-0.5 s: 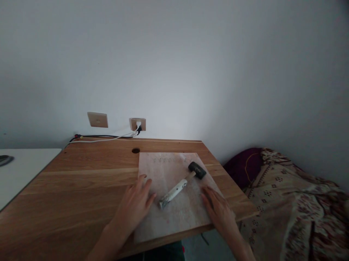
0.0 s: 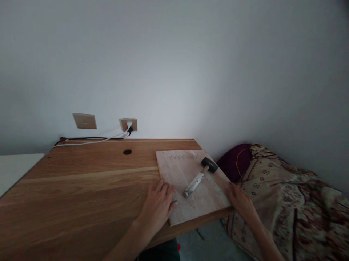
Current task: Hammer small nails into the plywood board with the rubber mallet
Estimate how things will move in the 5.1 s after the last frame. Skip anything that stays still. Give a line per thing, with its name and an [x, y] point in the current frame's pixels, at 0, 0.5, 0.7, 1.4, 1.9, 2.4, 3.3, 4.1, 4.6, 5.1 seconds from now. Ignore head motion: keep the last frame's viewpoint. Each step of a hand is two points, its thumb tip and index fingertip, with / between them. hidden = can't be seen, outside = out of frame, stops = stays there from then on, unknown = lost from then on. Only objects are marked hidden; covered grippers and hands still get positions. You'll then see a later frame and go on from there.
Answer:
plywood board: [188, 181] [152, 190] [136, 192] stops
bunch of small nails: [181, 157] [181, 157] [181, 157] [181, 157] [181, 157] hidden hidden hidden [135, 158] [137, 165]
left hand: [175, 201]/[175, 189] [119, 207]/[121, 197] [100, 211]/[105, 205] [120, 159]/[122, 161] [124, 160]/[123, 161] [123, 149]/[122, 154] [132, 151]/[128, 159] [138, 150]/[136, 157] [133, 150]/[136, 152] [141, 153]/[148, 154]
right hand: [233, 193]/[224, 186] [196, 200]/[194, 191] [164, 189]/[159, 180] [161, 159]/[160, 159] [162, 147]/[161, 151] [155, 153]/[156, 156] [152, 146]/[152, 152] [149, 142]/[153, 149] [139, 142]/[135, 143] [143, 153]/[137, 157]

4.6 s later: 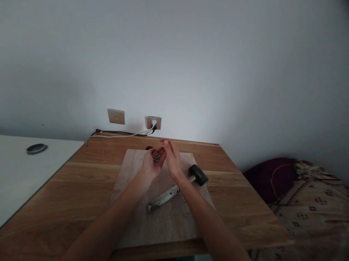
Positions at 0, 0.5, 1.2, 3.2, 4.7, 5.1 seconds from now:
rubber mallet with white handle: [176, 189] [176, 189] [176, 189] [176, 189] [229, 202] [231, 204]
plywood board: [159, 192] [159, 192] [159, 190] [141, 189] [166, 192] [166, 192]
bunch of small nails: [157, 157] [165, 165] [178, 178] stops
left hand: [157, 149]/[159, 151] [169, 154]/[175, 155] [118, 200]/[118, 189] [87, 210]/[91, 205] [178, 198]/[180, 204] [186, 159]/[187, 160]
right hand: [166, 141]/[161, 142] [167, 153]/[160, 156] [206, 204]/[207, 194] [185, 201]/[186, 189] [212, 193]/[213, 184] [212, 192]/[212, 184]

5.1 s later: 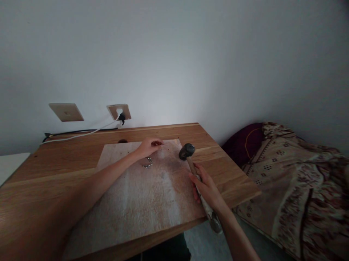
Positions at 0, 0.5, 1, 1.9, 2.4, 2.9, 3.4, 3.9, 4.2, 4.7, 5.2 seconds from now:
rubber mallet with white handle: [198, 184] [199, 184] [200, 182] [189, 163] [188, 165] [188, 167] [189, 170] [189, 169] [188, 168] [181, 165] [181, 169]
left hand: [162, 146]/[164, 146] [169, 155]/[172, 155] [168, 149]/[171, 148] [168, 148]/[170, 141] [167, 148]/[169, 141] [156, 155]/[162, 150] [150, 163]/[152, 166] [158, 149]/[163, 147] [159, 149]/[162, 148] [159, 149]/[162, 144] [136, 171]/[136, 168]
right hand: [188, 173]/[190, 164] [190, 174]/[188, 165] [190, 171]/[190, 169] [176, 146]/[178, 152] [172, 149]/[176, 155] [172, 149]/[176, 154] [174, 150]/[177, 155] [174, 150]/[177, 154] [174, 150]/[177, 154] [163, 146]/[168, 152] [162, 151]/[168, 156]

